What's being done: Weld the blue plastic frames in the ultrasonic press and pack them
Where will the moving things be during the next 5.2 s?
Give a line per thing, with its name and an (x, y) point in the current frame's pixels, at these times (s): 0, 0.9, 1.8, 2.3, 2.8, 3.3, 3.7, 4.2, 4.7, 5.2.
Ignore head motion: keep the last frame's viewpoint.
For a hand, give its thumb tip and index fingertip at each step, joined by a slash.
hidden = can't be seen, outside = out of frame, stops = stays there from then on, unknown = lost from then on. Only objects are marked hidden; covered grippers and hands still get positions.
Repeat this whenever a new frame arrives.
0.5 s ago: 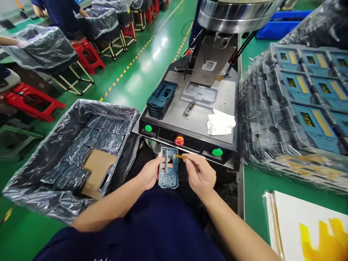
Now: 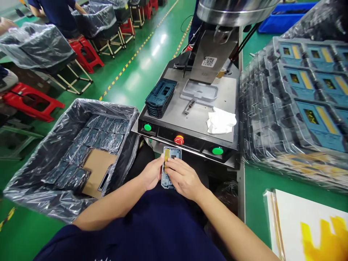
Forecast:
blue plastic frame: (171, 167) (172, 148) (192, 105) (200, 89) (198, 89) (204, 89) stops
yellow strip: (166, 157) (167, 150) (189, 107) (197, 91) (195, 91) (198, 91) (198, 91) (198, 91) hidden hidden
left hand: (165, 155)/(174, 158) (164, 154)/(166, 148) (134, 149)/(126, 142) (134, 149)/(125, 141) (134, 149)/(125, 141) (133, 146)/(125, 140) (154, 141)/(146, 128) (158, 141)/(149, 127) (139, 137)/(130, 128) (131, 146)/(127, 143)
right hand: (172, 174)/(163, 172) (180, 163)/(182, 140) unknown

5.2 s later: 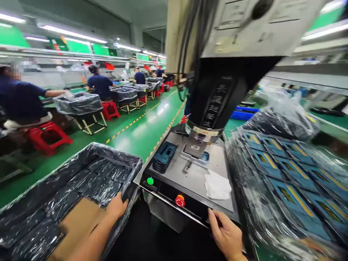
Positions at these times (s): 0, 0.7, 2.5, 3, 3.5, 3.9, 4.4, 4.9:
blue plastic frame: (198, 154) (195, 154) (162, 228) (163, 233) (169, 233) (162, 224) (158, 223) (217, 189)
yellow strip: hidden (192, 157) hidden hidden hidden (160, 216) (157, 214) (214, 178)
left hand: (126, 199)/(121, 194) (127, 200)/(123, 197) (165, 233)/(161, 225) (163, 233)/(161, 225) (171, 231)/(164, 213) (154, 204)/(154, 206) (152, 202)/(154, 204) (133, 193)/(129, 191)
right hand: (209, 211)/(208, 213) (197, 159)/(202, 157) unknown

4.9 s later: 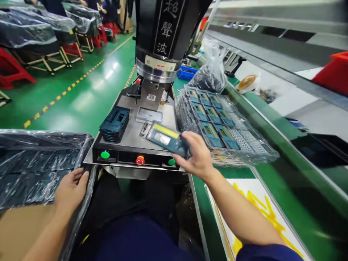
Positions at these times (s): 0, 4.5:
left hand: (88, 173)/(81, 173) (106, 182)/(108, 182)
right hand: (175, 154)/(179, 135) (178, 166)/(178, 163)

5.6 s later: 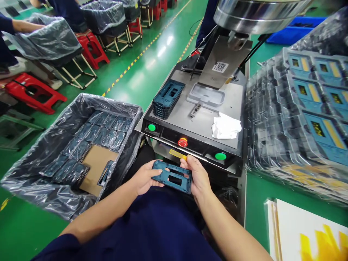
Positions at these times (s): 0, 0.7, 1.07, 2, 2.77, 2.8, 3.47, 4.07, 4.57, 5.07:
blue plastic frame: (172, 176) (168, 166) (167, 166) (164, 168) (162, 160) (162, 160) (209, 104) (207, 91) stops
yellow strip: (178, 154) (173, 160) (172, 161) (168, 160) (157, 159) (157, 159) (204, 107) (204, 95) (201, 95) (200, 94)
left hand: (165, 170)/(163, 162) (164, 163)/(160, 154) (165, 163)/(159, 156) (161, 164)/(158, 161) (161, 156)/(158, 150) (161, 156)/(158, 151) (132, 151)/(125, 143) stops
right hand: (186, 154)/(188, 157) (184, 159)/(187, 159) (183, 160)/(185, 160) (178, 167)/(179, 159) (160, 179)/(171, 154) (160, 179)/(171, 154) (212, 117)/(217, 100) (217, 101)/(216, 98) (205, 100)/(207, 93) (199, 102)/(204, 96)

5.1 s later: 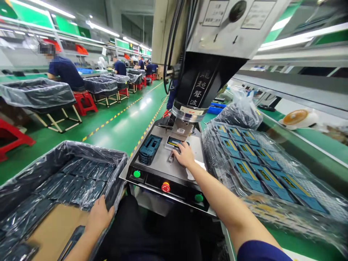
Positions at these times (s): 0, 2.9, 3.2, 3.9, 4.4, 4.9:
left hand: (110, 203)/(103, 196) (112, 198)/(108, 194) stops
right hand: (173, 150)/(176, 145) (193, 195)/(193, 183) (189, 174)/(192, 168) (178, 148)/(183, 146) (177, 145)/(178, 149) (177, 145)/(178, 148)

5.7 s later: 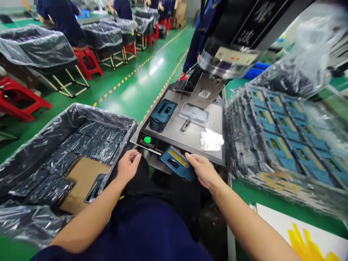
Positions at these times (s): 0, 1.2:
blue plastic frame: (178, 163) (162, 179)
yellow strip: (178, 158) (159, 172)
left hand: (139, 155)/(137, 151) (163, 173)/(154, 158)
right hand: (185, 153)/(185, 163) (169, 168)/(162, 173)

